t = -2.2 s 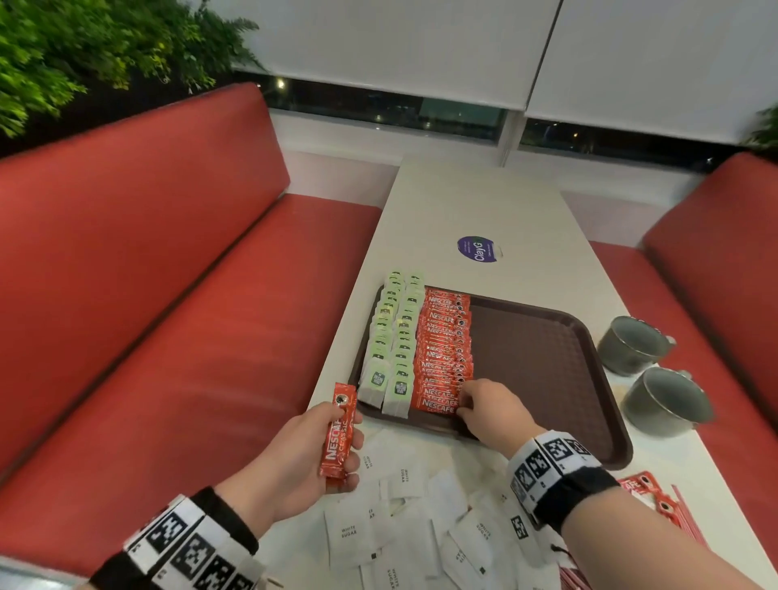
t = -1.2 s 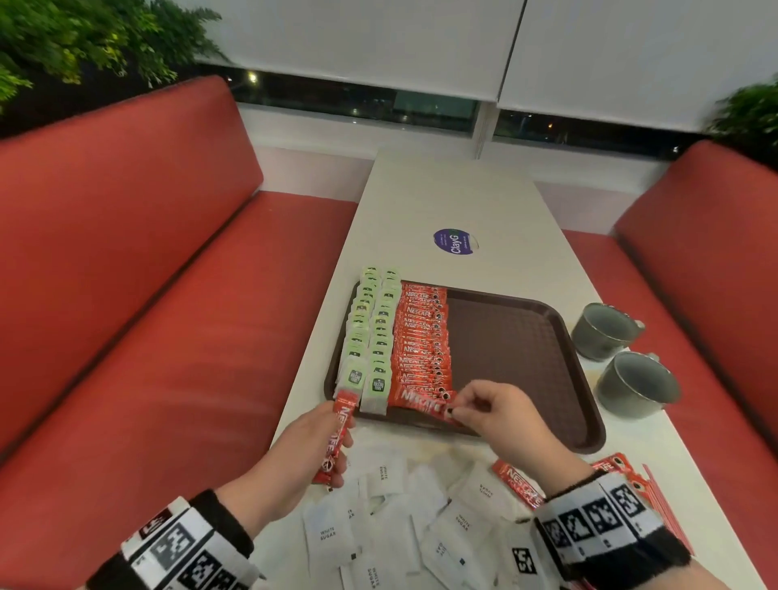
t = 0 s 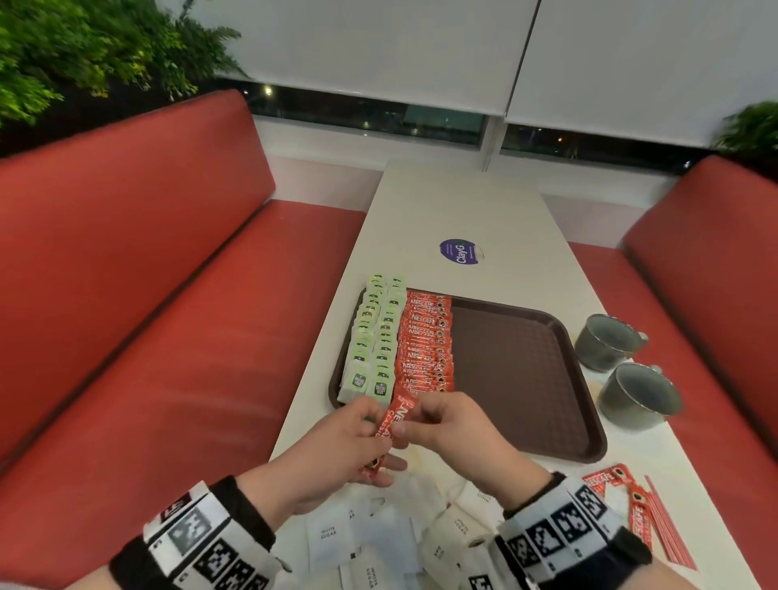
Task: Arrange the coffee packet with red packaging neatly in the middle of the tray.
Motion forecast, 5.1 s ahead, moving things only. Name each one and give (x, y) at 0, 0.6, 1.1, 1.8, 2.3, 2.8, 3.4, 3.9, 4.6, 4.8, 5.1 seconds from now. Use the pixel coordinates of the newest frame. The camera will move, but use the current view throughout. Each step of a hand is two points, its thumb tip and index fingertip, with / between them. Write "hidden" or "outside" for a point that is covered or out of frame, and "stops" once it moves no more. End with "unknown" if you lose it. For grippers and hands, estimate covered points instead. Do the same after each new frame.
bunch of red coffee packets: (390, 423) (417, 399) (411, 390) hidden hidden hidden hidden hidden hidden hidden hidden
red coffee packet: (604, 478) (604, 478) (604, 478) (604, 478) (604, 478) (604, 478) (604, 478) (604, 478) (601, 485) (590, 487) (602, 502)
bunch of red coffee packets: (517, 490) (517, 490) (517, 490) (517, 490) (517, 490) (517, 490) (517, 490) (526, 505) (562, 567) (561, 572) (552, 574)
left hand: (391, 438)/(393, 427) (329, 461)/(322, 427) (230, 499)/(231, 481) (259, 488)/(261, 476) (223, 510)/(224, 497) (217, 506)/(226, 494) (496, 487)/(509, 490) (527, 484)/(536, 488) (569, 554)/(572, 546) (563, 552)/(566, 547) (552, 589)/(558, 580)
right hand: (392, 427)/(402, 431) (432, 396)/(431, 399) (425, 405)/(419, 404) (450, 363)/(444, 376) (428, 376)/(419, 377) (485, 364)/(480, 373) (641, 565)/(638, 550) (655, 519)/(657, 523) (638, 475)/(605, 469) (621, 477)/(592, 471) (619, 479)/(609, 490)

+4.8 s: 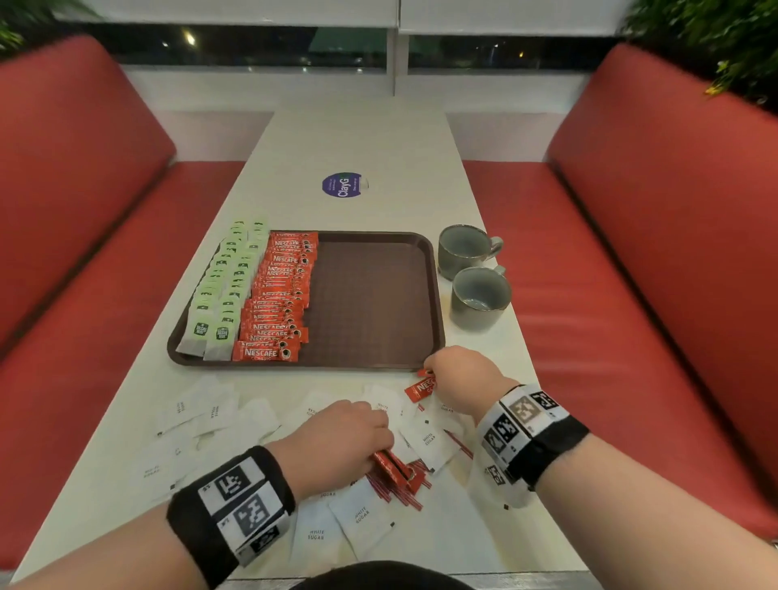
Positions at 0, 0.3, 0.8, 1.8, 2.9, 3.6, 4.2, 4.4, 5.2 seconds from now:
red coffee packet: (421, 388) (421, 399) (358, 337) (228, 328) hidden hidden hidden hidden hidden
bunch of red coffee packets: (390, 466) (378, 468) (252, 380) (134, 379) (188, 338) (178, 321) (160, 324) (161, 325) (198, 338)
red coffee packet: hidden hidden hidden hidden (204, 350) (227, 299) (255, 330) (249, 328) hidden
left hand: (374, 448)/(387, 443) (357, 481)/(367, 472) (238, 395)/(240, 403) (103, 391)/(118, 374) (169, 343)/(179, 345) (166, 321)/(180, 318) (125, 328)/(148, 341) (134, 334)/(139, 340) (186, 340)/(185, 337)
right hand: (445, 374)/(427, 375) (439, 377)/(427, 387) (371, 346)/(379, 345) (223, 335)/(229, 335) (224, 353)/(218, 345) (231, 298)/(236, 308) (274, 338)/(271, 347) (267, 335)/(263, 343) (189, 323)/(191, 293)

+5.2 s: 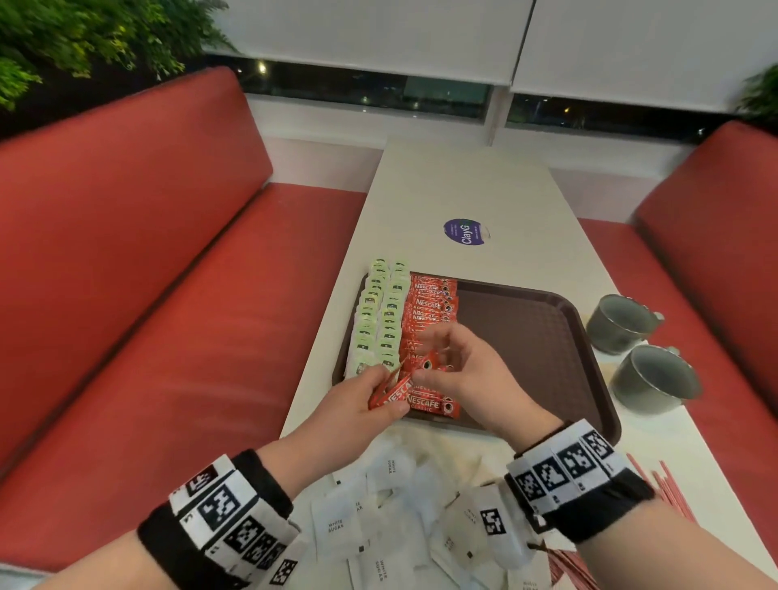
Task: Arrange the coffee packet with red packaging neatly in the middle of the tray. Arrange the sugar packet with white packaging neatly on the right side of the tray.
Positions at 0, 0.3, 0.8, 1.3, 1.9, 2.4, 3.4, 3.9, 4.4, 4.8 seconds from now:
bunch of red coffee packets: (389, 387) (374, 358) (360, 384) (381, 400) (423, 393) hidden hidden hidden hidden hidden
red coffee packet: (416, 369) (421, 374) (420, 385) hidden hidden hidden hidden hidden hidden hidden
stack of white sugar packets: hidden hidden hidden hidden hidden hidden outside outside outside (644, 523)
left hand: (408, 395)/(403, 391) (382, 368)/(388, 380) (349, 393)/(360, 382) (354, 395)/(361, 397) (295, 460)/(300, 459) (275, 483)/(276, 485) (402, 526)/(429, 512) (545, 585)/(549, 555) (578, 566)/(567, 541) (536, 552)/(554, 547)
right hand: (410, 377)/(415, 346) (442, 372)/(434, 369) (442, 391)/(434, 396) (391, 394)/(391, 404) (441, 391)/(441, 396) (458, 350)/(476, 341) outside/(690, 576) outside outside (661, 538)/(631, 480)

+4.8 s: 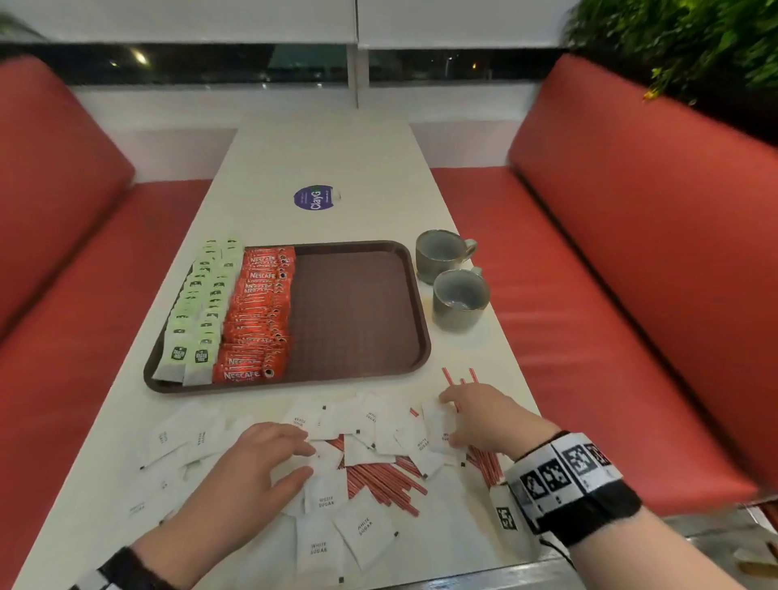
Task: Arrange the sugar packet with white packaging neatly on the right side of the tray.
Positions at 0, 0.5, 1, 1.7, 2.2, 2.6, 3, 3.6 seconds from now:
stack of white sugar packets: (442, 426) (441, 417) (369, 410) (281, 443) (255, 431) (255, 403) (264, 389) (225, 398)
white sugar packet: hidden hidden hidden (412, 445) (406, 441) (413, 430) (352, 385) hidden
left hand: (316, 476)/(320, 467) (330, 471)/(339, 459) (378, 397)/(395, 411) (301, 434)/(315, 437) (278, 423)/(290, 423) (276, 398)/(291, 399) (291, 406)/(303, 384) (248, 385)/(262, 380)
right hand: (452, 434)/(438, 392) (443, 418)/(442, 403) (382, 399)/(379, 391) (419, 442)/(422, 424) (411, 469)/(419, 430) (432, 432)/(432, 425) (369, 405)/(365, 405) (378, 424)/(380, 398)

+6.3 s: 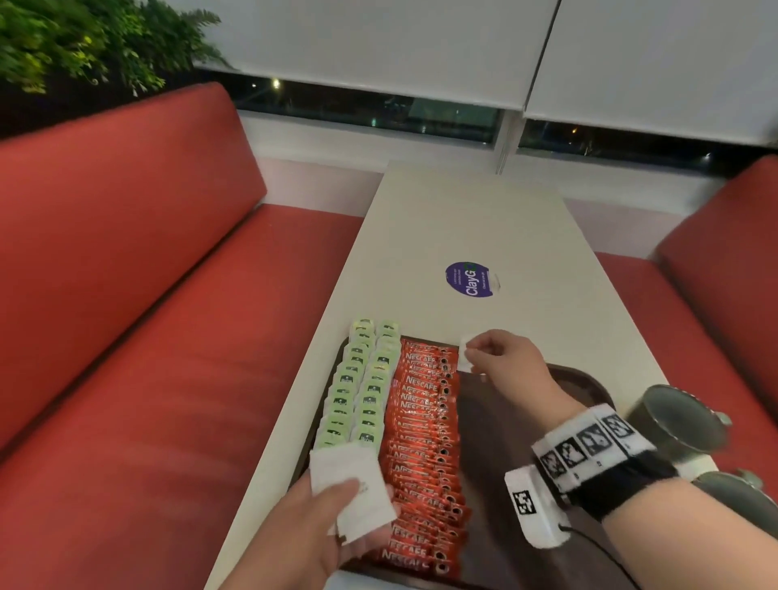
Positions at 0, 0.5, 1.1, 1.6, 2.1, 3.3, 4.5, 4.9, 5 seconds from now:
stack of white sugar packets: (351, 488) (367, 469) (353, 475) (384, 460) (387, 464) (370, 461) (475, 366) stops
white sugar packet: (467, 355) (483, 346) (483, 346) (483, 346) (483, 346) hidden hidden hidden hidden
white sugar packet: hidden (457, 410) (477, 356) (481, 366) (481, 366) hidden hidden hidden hidden
white sugar packet: hidden hidden hidden hidden (427, 452) (475, 359) hidden hidden hidden
left hand: (367, 479)/(374, 457) (376, 449)/(391, 439) (363, 458)/(371, 447) (396, 449)/(403, 433) (404, 442)/(422, 441) (380, 454)/(388, 439) (339, 487)/(342, 478) (253, 540)/(260, 527) (235, 570)/(245, 556)
right hand: (470, 352)/(468, 352) (464, 417)/(474, 425) (488, 358)/(492, 356) (426, 440)/(429, 446) (440, 452)/(451, 465) (492, 362)/(490, 364) (488, 369)/(489, 371) (491, 370)/(489, 374) (493, 411)/(491, 415)

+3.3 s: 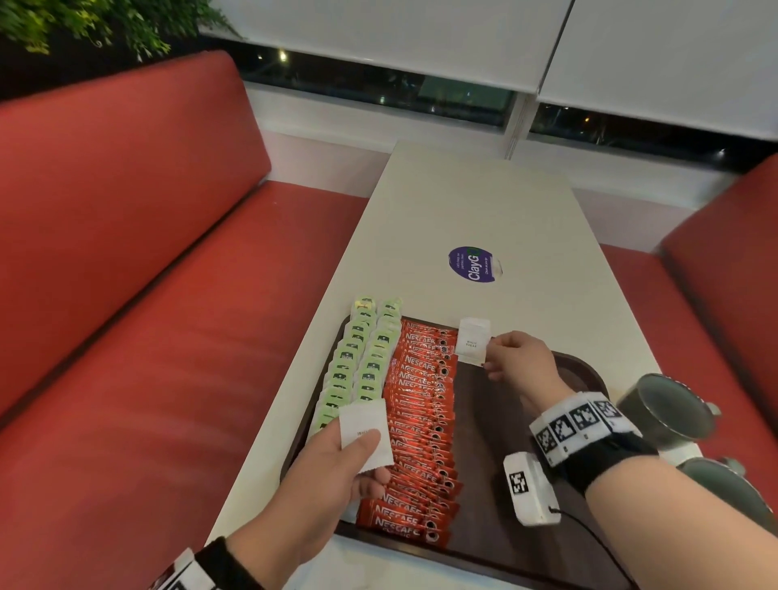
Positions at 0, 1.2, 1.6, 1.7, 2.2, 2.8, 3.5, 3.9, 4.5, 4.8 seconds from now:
stack of white sugar packets: (366, 434) (473, 351) stops
stack of white sugar packets: hidden hidden outside outside (311, 582) outside outside (180, 575) (288, 536) (367, 495)
left hand: (376, 428)/(384, 415) (335, 457)/(339, 449) (252, 502)/(259, 491) (235, 529)/(244, 516) outside/(299, 538) (258, 587)/outside outside/(267, 557) (210, 577)/(229, 533) (319, 578)/(332, 531) (413, 521)/(425, 470)
right hand: (490, 346)/(487, 348) (484, 354)/(485, 355) (488, 354)/(486, 358) (488, 392)/(485, 396) outside outside/(339, 587) (294, 541)/(288, 530) (313, 577)/(299, 551) (321, 534)/(318, 477) (428, 507)/(430, 513)

